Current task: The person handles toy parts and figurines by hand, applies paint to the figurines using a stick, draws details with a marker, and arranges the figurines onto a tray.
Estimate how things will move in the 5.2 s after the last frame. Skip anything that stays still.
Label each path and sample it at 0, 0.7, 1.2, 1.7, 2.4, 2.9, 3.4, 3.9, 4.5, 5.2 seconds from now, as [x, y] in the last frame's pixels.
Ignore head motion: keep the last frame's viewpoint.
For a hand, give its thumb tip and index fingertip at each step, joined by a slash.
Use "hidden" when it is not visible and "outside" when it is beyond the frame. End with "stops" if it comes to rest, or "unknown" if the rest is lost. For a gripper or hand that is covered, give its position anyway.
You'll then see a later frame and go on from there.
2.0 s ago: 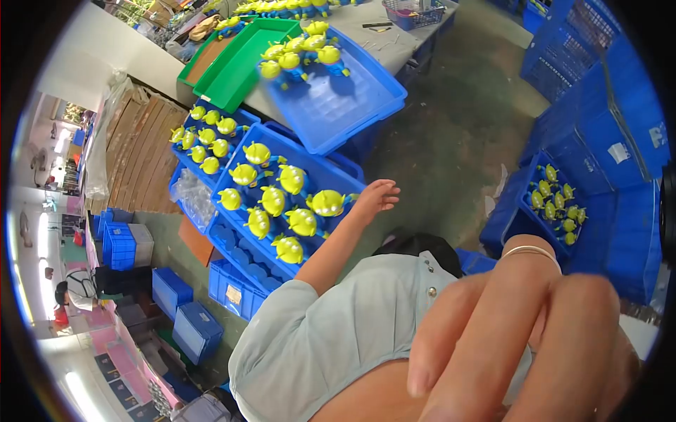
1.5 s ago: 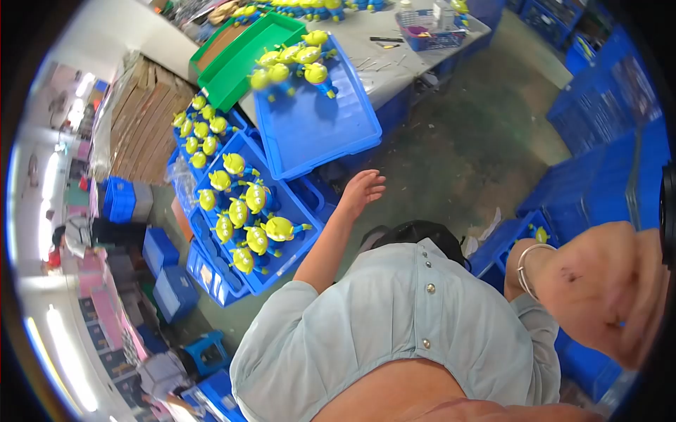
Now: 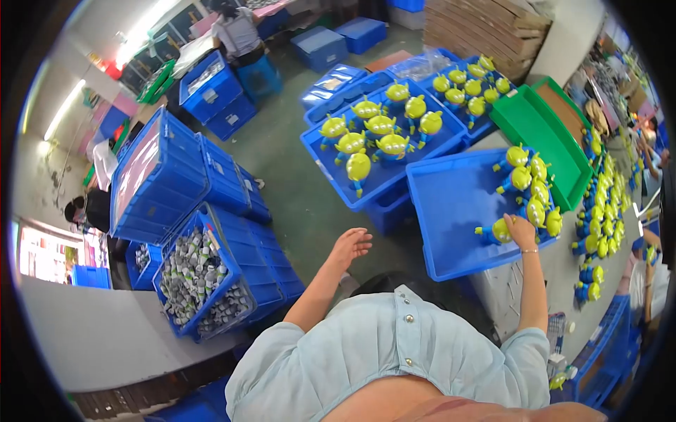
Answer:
green and blue alien figurine: [497, 231] [347, 219] [335, 218] [379, 229] [437, 262] [448, 273] [472, 290] [492, 280] [490, 284] [502, 293]
thin wooden paint stick: hidden hidden hidden hidden hidden hidden [545, 357] [544, 356] [558, 353] [557, 354]
left hand: [361, 233]/[365, 231] [313, 205]/[330, 207] [308, 212]/[322, 214] [361, 239]/[367, 227] [432, 253]/[445, 228] [451, 262]/[469, 237] [462, 297]/[470, 290] [484, 294]/[488, 286] [483, 298]/[485, 292] [497, 306]/[496, 302]
right hand: [504, 218]/[510, 220] [347, 184]/[347, 198] [368, 207]/[348, 219] [381, 251]/[395, 236] [458, 280]/[471, 274] [463, 294]/[478, 290] [491, 311]/[496, 302] [539, 344]/[540, 346] [552, 349]/[549, 346] [547, 352]/[547, 349]

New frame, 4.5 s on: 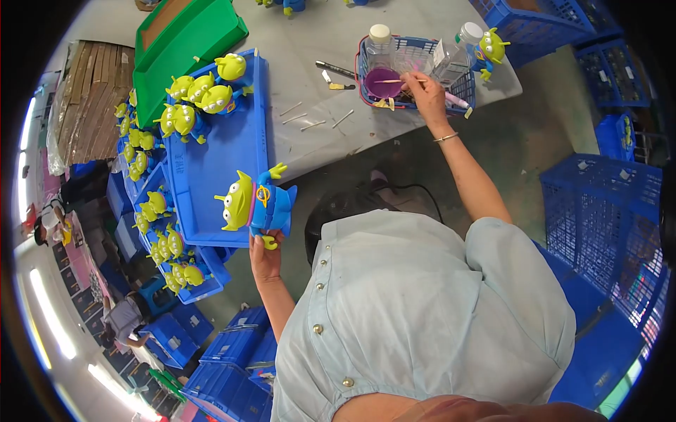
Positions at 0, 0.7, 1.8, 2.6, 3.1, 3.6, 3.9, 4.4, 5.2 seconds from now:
green and blue alien figurine: [257, 205] [269, 189] [276, 192] [277, 194] [281, 184] [281, 191] stops
thin wooden paint stick: [399, 81] [395, 87] [385, 93] [389, 86] [331, 154] [300, 212] [301, 211] [306, 205] [306, 207]
left hand: [256, 237]/[259, 221] [264, 222]/[271, 208] [280, 223]/[278, 202] [279, 228]/[277, 208] [287, 217]/[284, 194] [288, 225]/[287, 198] stops
right hand: [405, 77]/[402, 79] [405, 89]/[401, 87] [396, 85]/[392, 86] [402, 82]/[399, 80] [385, 133]/[373, 130] [347, 189]/[340, 189] stops

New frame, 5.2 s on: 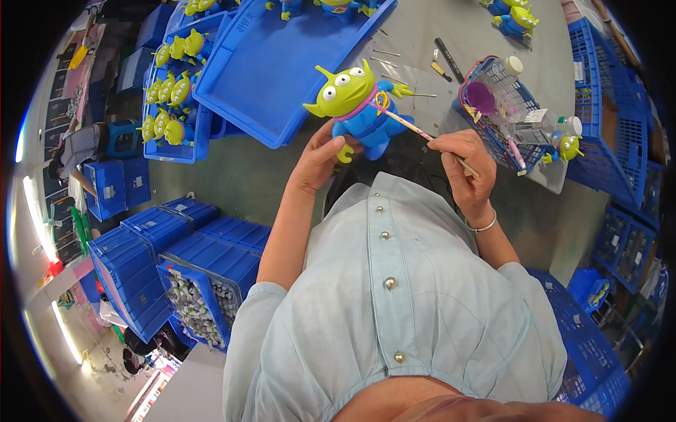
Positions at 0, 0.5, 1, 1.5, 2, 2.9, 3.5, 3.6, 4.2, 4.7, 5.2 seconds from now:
green and blue alien figurine: [358, 107] [355, 108] [353, 108] [352, 108] [352, 109] [357, 110] [367, 113] [371, 115] [364, 116] [375, 99] [348, 102]
thin wooden paint stick: [423, 133] [419, 131] [421, 134] [414, 140] [454, 131] [509, 121] [496, 129] stops
left hand: [344, 140]/[353, 116] [340, 140]/[350, 116] [338, 141]/[348, 117] [337, 141]/[347, 117] [337, 141]/[347, 117] [336, 135]/[349, 120] [339, 133]/[357, 121] [340, 132]/[359, 123] [330, 133]/[351, 125] [299, 110]/[317, 102] [285, 118]/[301, 108]

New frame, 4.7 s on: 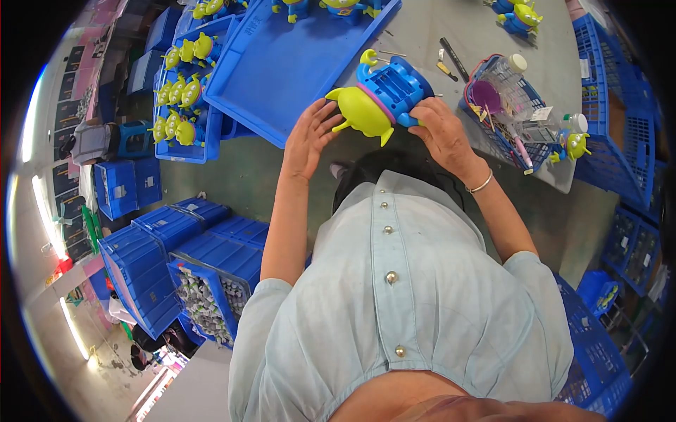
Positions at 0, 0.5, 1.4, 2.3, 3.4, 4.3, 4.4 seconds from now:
green and blue alien figurine: [380, 99] [354, 102] [272, 120] [317, 127] [331, 113] [300, 134] [297, 140]
thin wooden paint stick: [503, 127] [503, 127] [503, 127] [497, 113] [497, 111] [394, 126] [394, 128]
left hand: [307, 111]/[325, 102] [293, 119]/[309, 109] [275, 116]/[293, 119] [310, 119]/[332, 113] [334, 100]/[365, 98] [313, 112]/[343, 110] [315, 113]/[344, 111]
right hand: [411, 131]/[415, 118] [388, 129]/[387, 116] [275, 150]/[276, 145] [495, 108]/[496, 107] [513, 117]/[507, 115] [429, 143]/[415, 136] [429, 144]/[415, 137]

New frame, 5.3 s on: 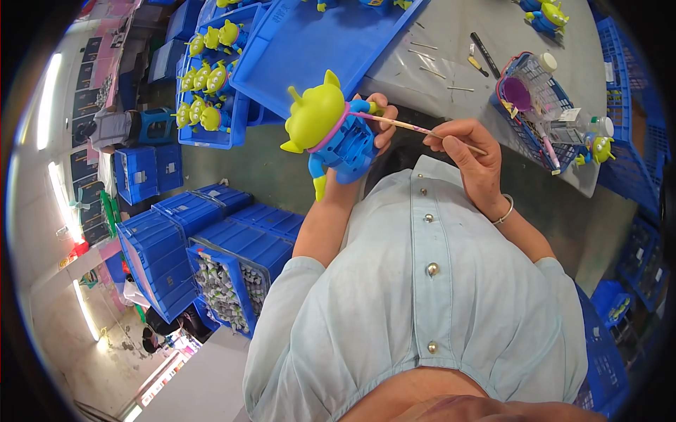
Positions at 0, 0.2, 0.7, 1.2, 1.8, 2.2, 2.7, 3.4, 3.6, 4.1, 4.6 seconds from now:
green and blue alien figurine: [332, 131] [332, 130] [332, 130] [337, 113] [330, 129] [331, 133] [332, 135] [394, 103] [392, 102] [358, 107] [262, 159]
thin wooden paint stick: [418, 130] [416, 132] [418, 126] [433, 115] [414, 129] [411, 137] [422, 134] [537, 115] [534, 119] [526, 126] [526, 126]
left hand: [351, 101]/[383, 102] [349, 100]/[381, 105] [347, 102]/[379, 106] [346, 104]/[376, 96] [355, 105]/[379, 109] [356, 108]/[383, 112] [356, 111]/[379, 115] [357, 87]/[369, 94] [354, 89]/[365, 97] [317, 98]/[326, 102] [231, 163]/[237, 162]
right hand: [450, 142]/[440, 134] [447, 144]/[437, 136] [450, 140]/[442, 132] [468, 128]/[457, 122] [446, 145]/[438, 137] [439, 152]/[431, 144] [456, 147]/[448, 141] [538, 116]/[542, 113] [511, 108]/[511, 103] [383, 131]/[386, 132] [282, 175]/[287, 172]

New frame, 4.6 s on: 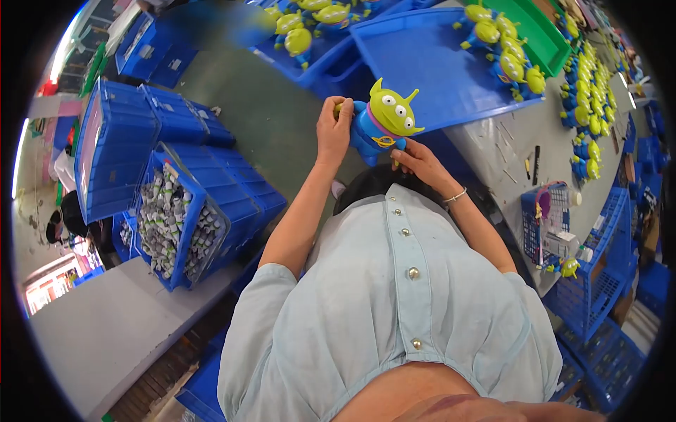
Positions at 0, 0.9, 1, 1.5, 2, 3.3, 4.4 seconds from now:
green and blue alien figurine: [383, 123] [271, 107] [284, 106] [416, 118] [445, 112] [444, 99] [462, 108]
black marker pen: [536, 165] [536, 165] [536, 165] [536, 165] [536, 165] [534, 138] [554, 143]
left hand: [350, 101]/[350, 104] [241, 120]/[249, 118] [255, 117]/[266, 112] [386, 113]/[400, 111] [427, 113]/[430, 111] [429, 106]/[430, 102] [442, 113]/[445, 107]
right hand: [394, 153]/[391, 152] [294, 108]/[293, 112] [308, 107]/[306, 109] [473, 131]/[465, 128] [539, 156]/[543, 160] [534, 136]/[536, 139] [561, 139]/[560, 133]

